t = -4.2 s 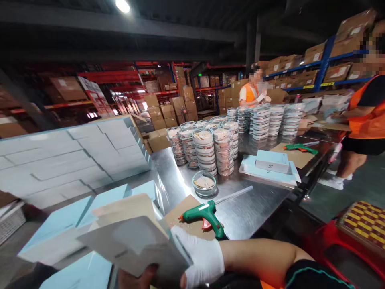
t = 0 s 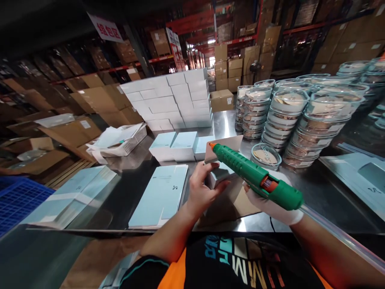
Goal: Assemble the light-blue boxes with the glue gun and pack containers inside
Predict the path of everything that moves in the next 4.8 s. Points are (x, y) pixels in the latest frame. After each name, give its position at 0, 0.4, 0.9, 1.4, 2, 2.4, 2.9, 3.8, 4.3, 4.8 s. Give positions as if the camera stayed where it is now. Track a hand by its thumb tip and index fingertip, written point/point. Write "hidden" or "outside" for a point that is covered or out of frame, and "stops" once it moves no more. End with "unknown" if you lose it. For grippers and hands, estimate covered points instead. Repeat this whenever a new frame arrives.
green hot glue gun: hidden (255, 175) (274, 161) (259, 195) (259, 195) (259, 195) (259, 195) (259, 195) (259, 195) hidden
light-blue box: (221, 186) (221, 185) (213, 181) (227, 191) (229, 184) (227, 182) (225, 180) (232, 199) (228, 198) (226, 196)
round clear-lidded container: (266, 157) (266, 157) (266, 157) (266, 157) (266, 157) (266, 157) (271, 156) (264, 180) hidden hidden
left hand: (229, 180)/(219, 166) (228, 180)/(218, 166) (201, 168)/(195, 159) (211, 177)/(208, 168) (221, 190)/(220, 178) (221, 190)/(222, 182) (212, 175)/(211, 145) (228, 206)/(218, 187) (219, 197)/(216, 192) (218, 197)/(213, 185)

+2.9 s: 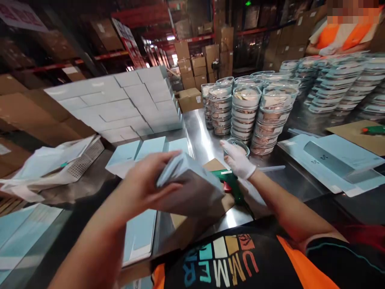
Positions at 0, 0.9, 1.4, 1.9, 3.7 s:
light-blue box: (191, 186) (209, 198) (203, 201) (201, 198) (192, 192)
round clear-lidded container: (237, 149) (228, 179) hidden hidden hidden
left hand: (177, 184)/(170, 151) (206, 207)/(195, 189) (194, 202)/(192, 196) (194, 202)/(187, 190) (178, 187)/(178, 179)
right hand: (218, 161)/(219, 147) (234, 172)/(229, 162) (228, 186)/(209, 176) (218, 173)/(217, 159) (228, 167)/(232, 174)

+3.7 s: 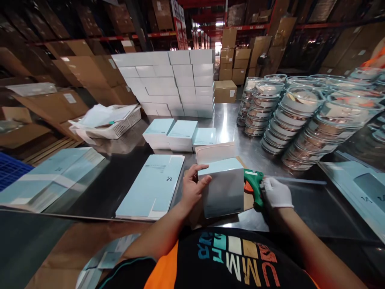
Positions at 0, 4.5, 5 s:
green hot glue gun: (254, 181) hidden (256, 171)
light-blue box: (221, 185) (205, 129) (205, 129)
left hand: (211, 175)/(208, 167) (207, 171)/(198, 160) (219, 177)/(208, 162)

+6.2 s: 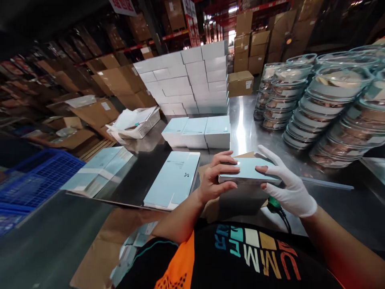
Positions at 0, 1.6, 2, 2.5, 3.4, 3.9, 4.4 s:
green hot glue gun: (274, 201) (274, 201) (274, 201) (274, 201) (274, 201) (264, 178) (308, 166)
light-blue box: (248, 178) (218, 147) (231, 155) (267, 190) (237, 197) (222, 189) (229, 179)
round clear-lidded container: (376, 96) (384, 119) outside (290, 160) hidden hidden hidden
stack of round clear-lidded containers: (343, 136) (361, 161) (370, 149) stops
left hand: (238, 187)/(236, 169) (211, 169)/(200, 155) (221, 177)/(206, 157) (238, 204)/(228, 179) (224, 197)/(217, 183) (212, 190)/(207, 177) (222, 176)/(216, 167)
right hand: (260, 182)/(257, 169) outside outside (292, 154)/(280, 151) (265, 177)/(261, 164) (268, 191)/(271, 188) (283, 185)/(283, 175)

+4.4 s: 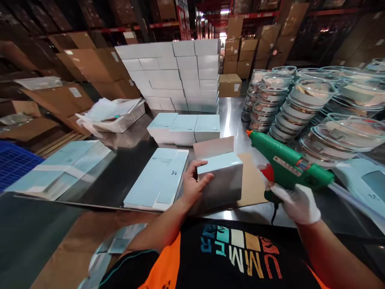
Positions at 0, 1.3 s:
green hot glue gun: (289, 163) (256, 186)
right hand: (267, 180)/(267, 172) (249, 165)/(244, 156)

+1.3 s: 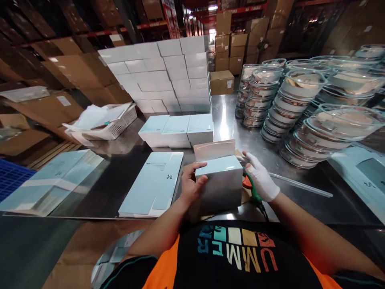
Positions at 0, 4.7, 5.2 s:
green hot glue gun: (251, 185) (258, 179) (251, 177)
light-blue box: (219, 181) (155, 124) (155, 124)
right hand: (243, 164)/(238, 154) (253, 176)/(258, 168) (251, 191)/(252, 176)

